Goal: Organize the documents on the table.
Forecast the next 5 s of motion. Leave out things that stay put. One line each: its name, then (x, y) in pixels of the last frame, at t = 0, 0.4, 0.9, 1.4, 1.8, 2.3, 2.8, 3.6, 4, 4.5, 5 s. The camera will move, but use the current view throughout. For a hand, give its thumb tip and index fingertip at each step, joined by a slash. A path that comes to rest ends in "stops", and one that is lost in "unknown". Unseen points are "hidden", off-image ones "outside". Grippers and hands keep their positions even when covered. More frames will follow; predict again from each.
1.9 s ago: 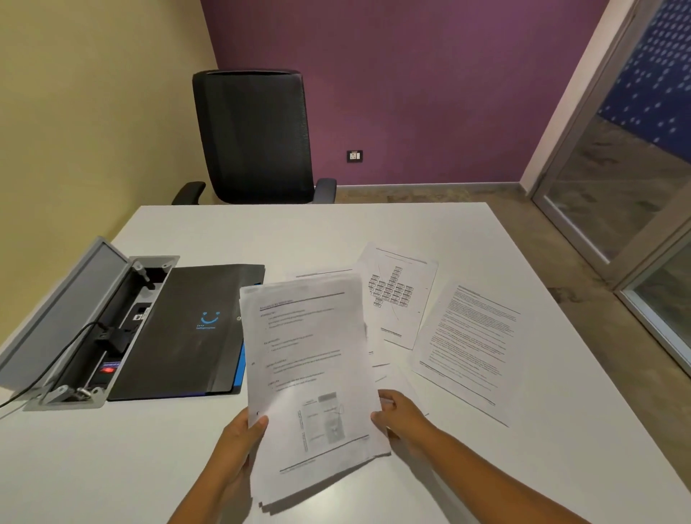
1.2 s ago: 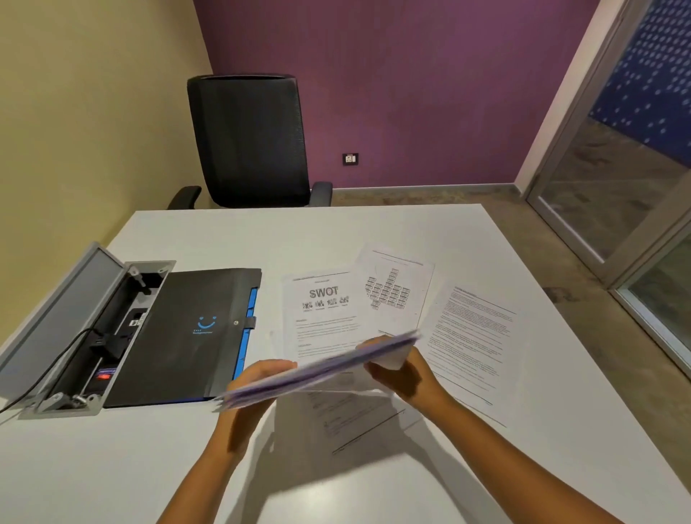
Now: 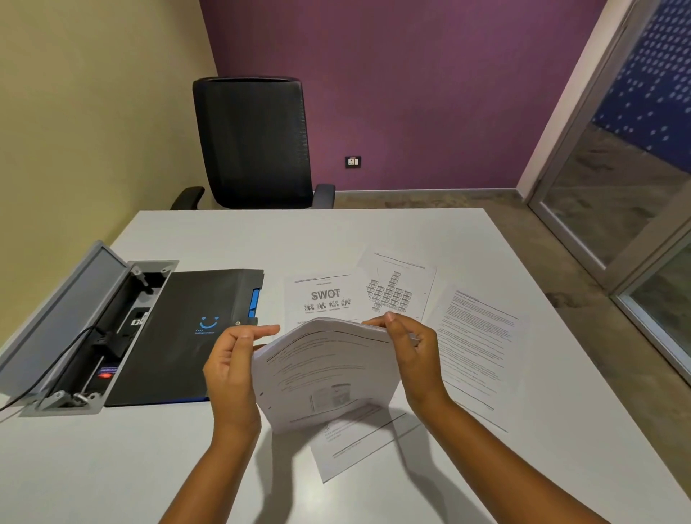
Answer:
stack of printed documents: (326, 373) (332, 368) (339, 376) (340, 352) (325, 371) (298, 395) (291, 413) (289, 414) (292, 418) (290, 403) (292, 400)
SWOT title sheet: (325, 299) (325, 299) (325, 299) (325, 299) (325, 299) (325, 299) (325, 299) (337, 344) (341, 343) (332, 327) (330, 320)
sheet with short text sections: (356, 434) (356, 434) (356, 434) (356, 434) (356, 434) (377, 416) (373, 400) (407, 379) (396, 369) (382, 338) (370, 326)
left hand: (250, 332)/(271, 332) (250, 326)/(276, 330) (266, 323)/(285, 326) (290, 366)/(289, 336) (287, 399)/(279, 387) (259, 417)/(252, 419) (250, 438)/(244, 440) (242, 433)/(235, 436) (248, 439)/(239, 442) stops
right hand: (385, 312)/(362, 323) (383, 307)/(366, 322) (365, 332)/(368, 308) (365, 332)/(366, 323) (366, 391)/(367, 376) (394, 406)/(385, 398) (401, 406)/(403, 408) (449, 413)/(447, 402) (408, 395)/(411, 391) (386, 381)/(397, 379) (379, 376)/(383, 373)

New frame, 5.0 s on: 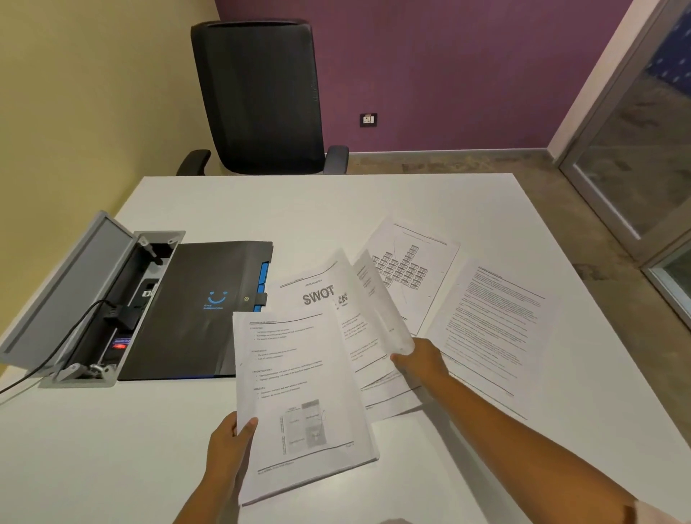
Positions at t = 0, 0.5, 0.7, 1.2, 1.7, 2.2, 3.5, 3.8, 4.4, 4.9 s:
stack of printed documents: (299, 398) (333, 382) (336, 498) (336, 498) (336, 498) (336, 498) (336, 498) (336, 498) (332, 424) (322, 442)
SWOT title sheet: (340, 319) (413, 298) (421, 283) (345, 329) (357, 361) (342, 362) (324, 395) (314, 430) (324, 396) (327, 405)
sheet with short text sections: (387, 330) (438, 344) (459, 342) (428, 302) (437, 344) (446, 337) hidden hidden hidden hidden
left hand: (257, 419)/(252, 419) (285, 388)/(271, 380) (311, 354)/(292, 340) (274, 308)/(311, 295) (321, 342)/(324, 319) (313, 327)/(303, 306) (298, 372)/(293, 364) (284, 408)/(267, 401) (299, 388)/(299, 380) (311, 366)/(302, 348)
right hand: (393, 358)/(397, 355) (475, 309)/(471, 309) (505, 309)/(504, 296) (431, 346)/(431, 332) (413, 345)/(413, 321) (398, 338)/(402, 320) (389, 372)/(384, 360) (387, 392)/(394, 382) (389, 392)/(386, 370) (371, 370)/(378, 350)

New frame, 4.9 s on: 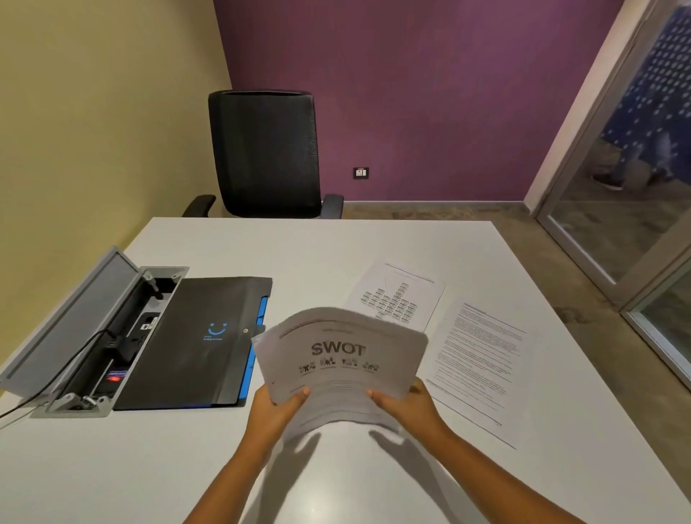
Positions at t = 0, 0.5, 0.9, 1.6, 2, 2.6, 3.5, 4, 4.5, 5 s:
stack of printed documents: (339, 384) (344, 384) (345, 387) (345, 399) (344, 364) (346, 382) (328, 412) (339, 468) stops
SWOT title sheet: (339, 370) (343, 382) (346, 383) (347, 389) (344, 351) (345, 368) (325, 394) (284, 395) stops
sheet with dense text: (478, 363) (478, 363) (478, 363) (478, 363) (478, 363) (478, 363) (478, 363) (471, 357) (474, 351) (348, 354)
left hand: (309, 389)/(301, 371) (261, 325)/(288, 337) (269, 319)/(302, 346) (299, 346)/(307, 332) (300, 337)/(310, 325) (306, 416)/(306, 412) (290, 434)/(271, 422) (294, 423)/(278, 410) (287, 418)/(279, 411) (288, 392)/(296, 399)
right hand: (366, 393)/(373, 374) (379, 332)/(387, 330) (402, 318)/(387, 330) (380, 335)/(383, 340) (377, 325)/(377, 325) (388, 405)/(388, 401) (396, 418)/(393, 413) (435, 419)/(439, 395) (438, 412)/(449, 379) (357, 464)/(337, 418)

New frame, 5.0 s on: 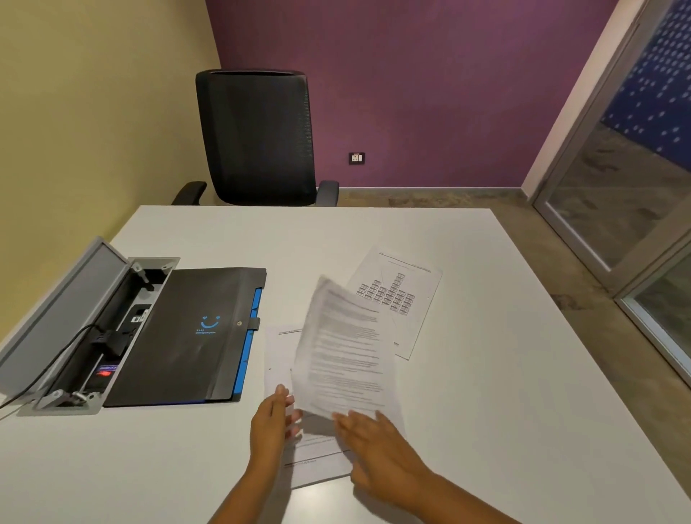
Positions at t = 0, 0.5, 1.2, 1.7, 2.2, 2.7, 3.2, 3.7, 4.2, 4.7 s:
sheet with dense text: (345, 357) (328, 363) (326, 352) (328, 351) (339, 377) (315, 388) (354, 465) (280, 294) hidden hidden
sheet with block diagram: (391, 298) (391, 298) (382, 284) (390, 288) (431, 307) (383, 341) (351, 382) (355, 348) (355, 375) (350, 417)
left hand: (284, 388)/(292, 395) (284, 423)/(288, 423) (283, 425)/(286, 425) (285, 423)/(290, 421) (287, 434)/(295, 433) (292, 432)/(300, 439) (308, 436)/(311, 446) (298, 410)/(302, 400) (320, 377)/(313, 363) (310, 413)/(299, 395)
right hand: (354, 460)/(334, 413) (404, 399)/(394, 388) (394, 346)/(402, 351) (413, 344)/(412, 345) (478, 372)/(467, 370) (439, 410)/(428, 408) (424, 430)/(415, 426) (422, 389)/(415, 378) (390, 356)/(384, 348) (396, 378)/(394, 373)

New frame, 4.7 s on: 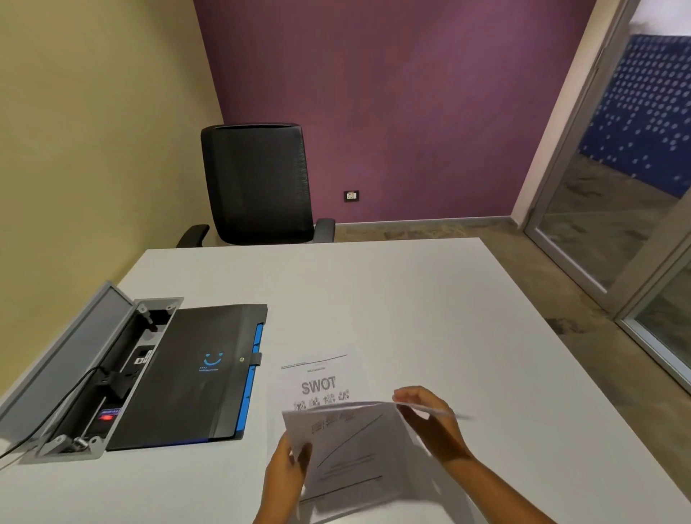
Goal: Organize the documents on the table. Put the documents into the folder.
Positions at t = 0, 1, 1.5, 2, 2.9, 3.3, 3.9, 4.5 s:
stack of printed documents: (324, 398) (336, 440) (339, 356) (351, 388) (345, 424) (378, 415) (438, 410) (438, 412)
SWOT title sheet: (322, 394) (295, 357) (339, 283) hidden hidden hidden hidden hidden
sheet with block diagram: (351, 443) (334, 435) (332, 374) (352, 392) (344, 420) (378, 411) (437, 407) (438, 407)
left hand: (312, 445)/(301, 428) (308, 478)/(300, 466) (300, 407)/(287, 396) (315, 376)/(307, 365) (324, 456)/(303, 432) (279, 431)/(277, 420) (251, 430)/(230, 404) (249, 424)/(246, 400)
right hand: (396, 405)/(393, 399) (388, 461)/(390, 467) (383, 395)/(384, 369) (379, 377)/(384, 363) (385, 458)/(390, 450) (426, 452)/(430, 450) (478, 468)/(481, 467) (477, 466)/(479, 465)

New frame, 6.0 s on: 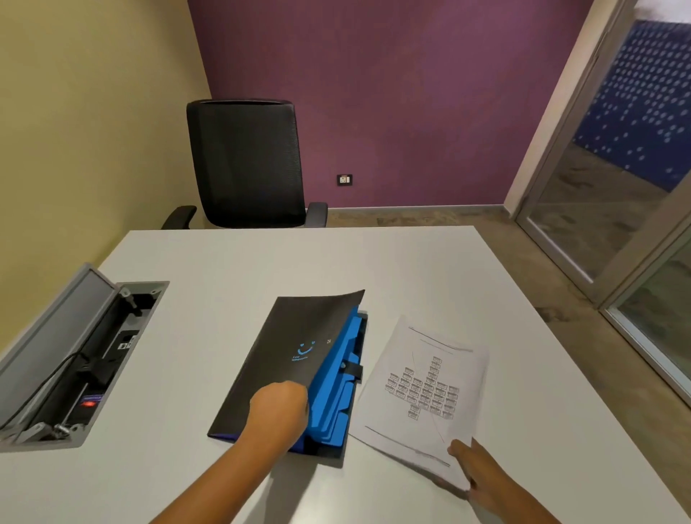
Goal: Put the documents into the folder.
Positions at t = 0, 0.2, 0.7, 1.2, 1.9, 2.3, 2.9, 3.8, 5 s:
stack of printed documents: (422, 395) (428, 371) (447, 311) (394, 336) (374, 389) hidden hidden hidden hidden
sheet with block diagram: (422, 393) (427, 366) (446, 309) (394, 334) (374, 385) hidden hidden hidden hidden
black and blue smiley folder: (292, 370) (288, 358) (292, 355) (293, 356) (330, 379) (340, 402) (340, 404) (347, 407) (345, 407)
left hand: (294, 398)/(292, 406) (285, 386)/(284, 399) (300, 376)/(296, 377) (304, 375)/(302, 387) (353, 416)/(349, 415) (383, 453)/(378, 435) (337, 508)/(323, 433) (347, 515)/(314, 408) (346, 516)/(318, 408)
right hand: (450, 456)/(441, 437) (451, 423)/(444, 406) (451, 379)/(452, 352) (417, 395)/(415, 370) (369, 407)/(369, 408) (370, 432)/(380, 447) (406, 426)/(408, 399) (410, 400)/(409, 393) (408, 426)/(395, 391)

